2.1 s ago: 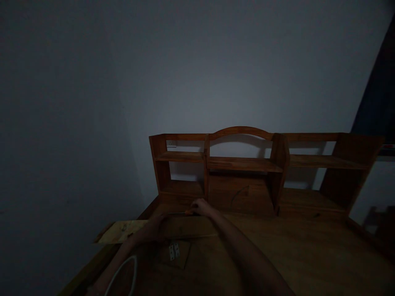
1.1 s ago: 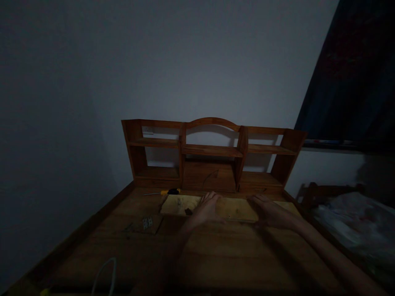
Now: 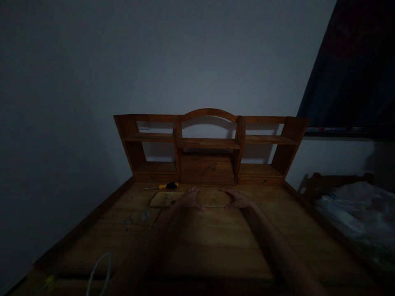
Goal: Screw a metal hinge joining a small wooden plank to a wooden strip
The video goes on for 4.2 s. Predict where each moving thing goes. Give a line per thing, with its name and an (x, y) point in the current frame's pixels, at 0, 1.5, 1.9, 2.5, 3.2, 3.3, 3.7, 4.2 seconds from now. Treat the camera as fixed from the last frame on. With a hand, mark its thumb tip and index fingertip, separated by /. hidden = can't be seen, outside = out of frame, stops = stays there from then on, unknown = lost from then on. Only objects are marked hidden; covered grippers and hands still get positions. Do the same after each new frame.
small metal hinge: (146, 215) hidden hidden (209, 192) (214, 199) stops
right hand: (227, 210)/(221, 191) (225, 193)/(221, 193) (225, 194)/(222, 193) (214, 193)/(211, 190) (217, 197)/(213, 194) (216, 198)/(213, 194) (212, 194)/(212, 194) (213, 197)/(212, 198)

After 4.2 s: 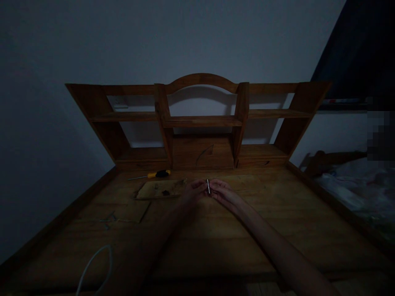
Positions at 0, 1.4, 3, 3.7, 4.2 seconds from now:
left hand: (208, 185)/(207, 186) (210, 186)/(211, 180) (209, 185)/(210, 178) (207, 182)/(206, 183) (191, 176)/(195, 185)

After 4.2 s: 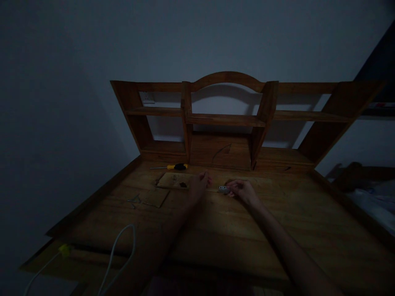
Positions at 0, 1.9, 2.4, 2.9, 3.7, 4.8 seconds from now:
yellow and black screwdriver: (170, 167) (170, 167) (170, 167) (170, 167) (169, 167) (237, 181)
left hand: (209, 172)/(211, 181) (136, 192)/(137, 191) (134, 205)/(129, 205) (129, 193)/(124, 197) (165, 179)/(168, 176) (217, 182)/(216, 181)
right hand: (227, 187)/(227, 187) (229, 185)/(229, 185) (232, 182)/(232, 183) (232, 181)/(230, 181) (176, 170)/(177, 166) (234, 197)/(233, 192)

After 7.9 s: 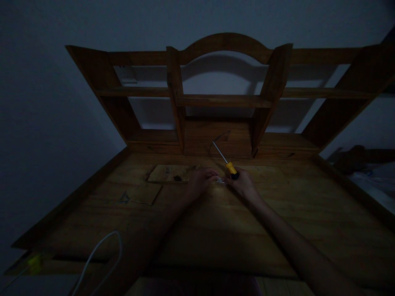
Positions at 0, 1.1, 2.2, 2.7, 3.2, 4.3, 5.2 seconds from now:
yellow and black screwdriver: (230, 166) (243, 148) (230, 150) (230, 150) (229, 149) (229, 150) (226, 152)
right hand: (225, 178)/(230, 177) (251, 147)/(255, 143) (230, 135)/(236, 132) (231, 136)/(236, 132) (229, 136)/(235, 132) (230, 137)/(236, 133) (234, 141)/(226, 123)

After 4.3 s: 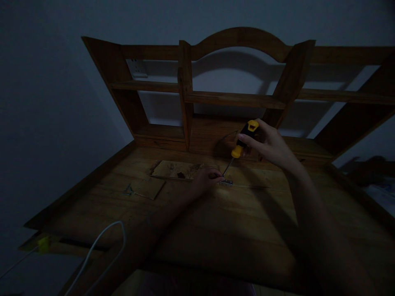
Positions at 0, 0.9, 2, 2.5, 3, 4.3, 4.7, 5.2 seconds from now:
yellow and black screwdriver: (237, 151) (234, 153) (232, 154) (233, 156) stops
right hand: (239, 138)/(245, 134) (244, 143)/(236, 123) (231, 143)/(231, 124) (227, 143)/(236, 120) (237, 142)/(234, 122) (239, 134)/(234, 134) (232, 138)/(232, 120) (231, 139)/(232, 129)

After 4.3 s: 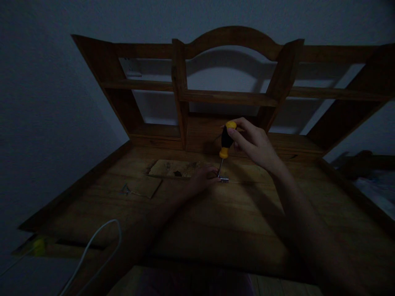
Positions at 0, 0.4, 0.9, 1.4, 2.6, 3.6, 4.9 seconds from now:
right hand: (231, 131)/(227, 131) (225, 134)/(225, 118) (224, 136)/(225, 126) (231, 136)/(226, 122) (226, 136)/(236, 126) (224, 138)/(222, 118) (217, 140)/(219, 121)

